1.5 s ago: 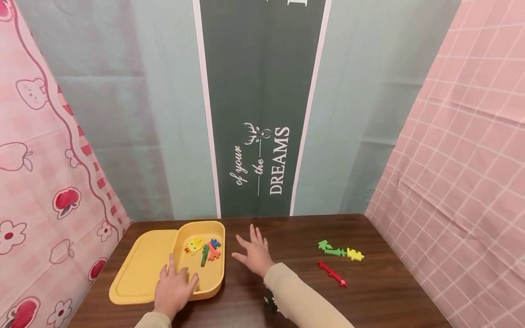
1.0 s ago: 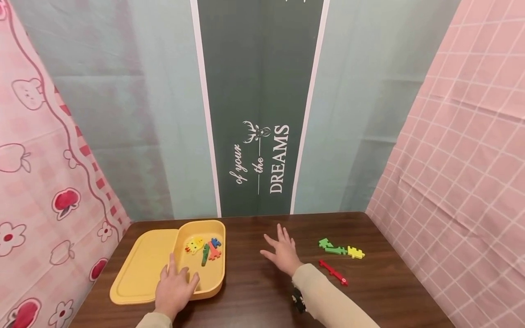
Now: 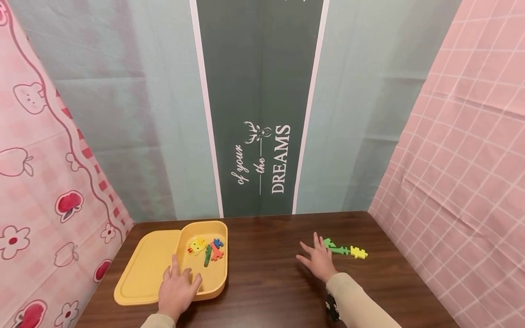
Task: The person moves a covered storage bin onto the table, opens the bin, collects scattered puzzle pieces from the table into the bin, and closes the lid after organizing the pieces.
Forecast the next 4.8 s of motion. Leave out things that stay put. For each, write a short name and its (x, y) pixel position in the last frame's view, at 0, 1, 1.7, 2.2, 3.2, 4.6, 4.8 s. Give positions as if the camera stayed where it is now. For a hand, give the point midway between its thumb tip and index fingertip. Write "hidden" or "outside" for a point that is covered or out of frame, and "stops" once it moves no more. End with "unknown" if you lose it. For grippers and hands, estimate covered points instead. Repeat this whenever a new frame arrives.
long red puzzle piece: (335, 271) (335, 271) (332, 266) (324, 262) (322, 260) stops
right hand: (305, 253) (340, 268) (348, 278) (336, 271) (329, 265) (324, 268) (324, 264)

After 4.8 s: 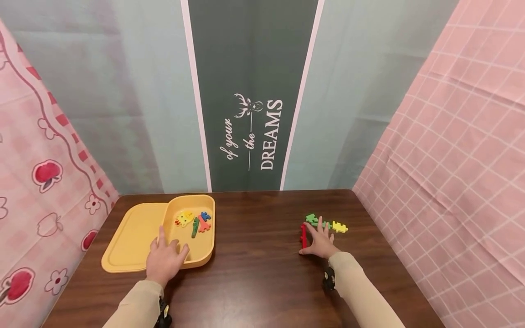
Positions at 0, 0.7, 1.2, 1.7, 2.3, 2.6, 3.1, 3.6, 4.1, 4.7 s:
long red puzzle piece: (304, 237) (292, 232) (284, 232) (277, 233) (286, 232) (282, 230) (262, 229) (250, 227) (237, 220) (224, 218)
right hand: (308, 240) (296, 234) (287, 234) (281, 234) (289, 234) (284, 233) (265, 232) (252, 230) (239, 222) (224, 222)

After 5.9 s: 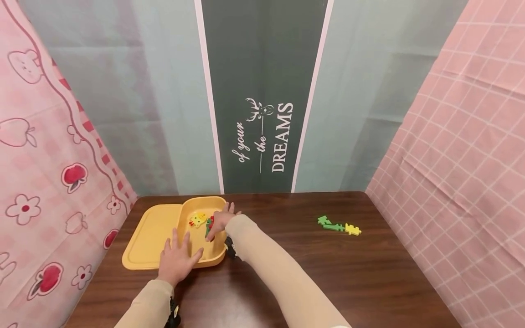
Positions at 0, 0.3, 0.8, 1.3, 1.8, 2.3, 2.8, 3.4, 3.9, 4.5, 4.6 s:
long red puzzle piece: (212, 228) (215, 232) (220, 239) stops
right hand: (213, 229) (216, 239) (218, 240) (220, 241) (220, 241) (220, 242) (218, 239) (226, 227) unknown

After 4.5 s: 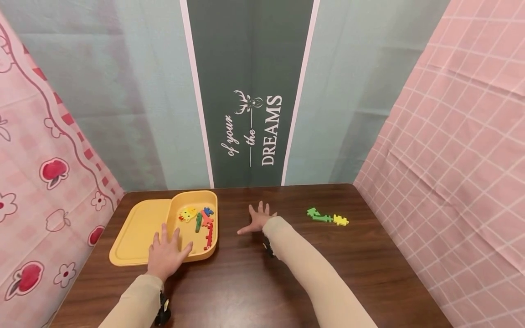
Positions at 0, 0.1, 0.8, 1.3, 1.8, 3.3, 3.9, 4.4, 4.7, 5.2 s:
small light green puzzle piece: (313, 212) (313, 212) (313, 212) (312, 213) (312, 213) (306, 220) (301, 221) (293, 223) (286, 221) (277, 223)

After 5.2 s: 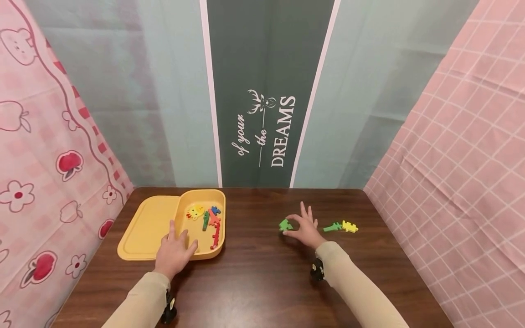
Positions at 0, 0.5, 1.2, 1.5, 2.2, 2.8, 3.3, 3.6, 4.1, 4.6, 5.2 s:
small light green puzzle piece: (285, 225) (269, 227) (257, 228) (250, 228) (234, 228) (220, 229) (212, 227) (208, 229) (202, 234) (202, 238) (204, 238)
right hand: (290, 229) (273, 230) (261, 231) (254, 231) (238, 231) (222, 231) (214, 231) (211, 231) (204, 238) (208, 233) (227, 219)

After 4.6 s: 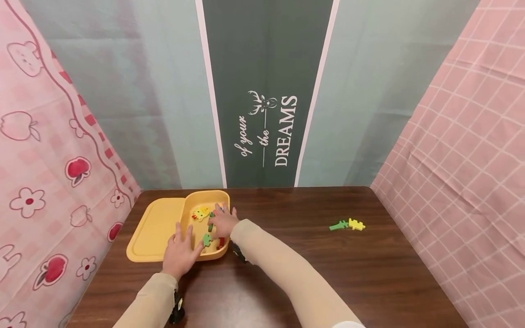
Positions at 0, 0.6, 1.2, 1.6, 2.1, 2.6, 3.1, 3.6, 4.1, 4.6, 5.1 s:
right hand: (213, 235) (231, 220) unknown

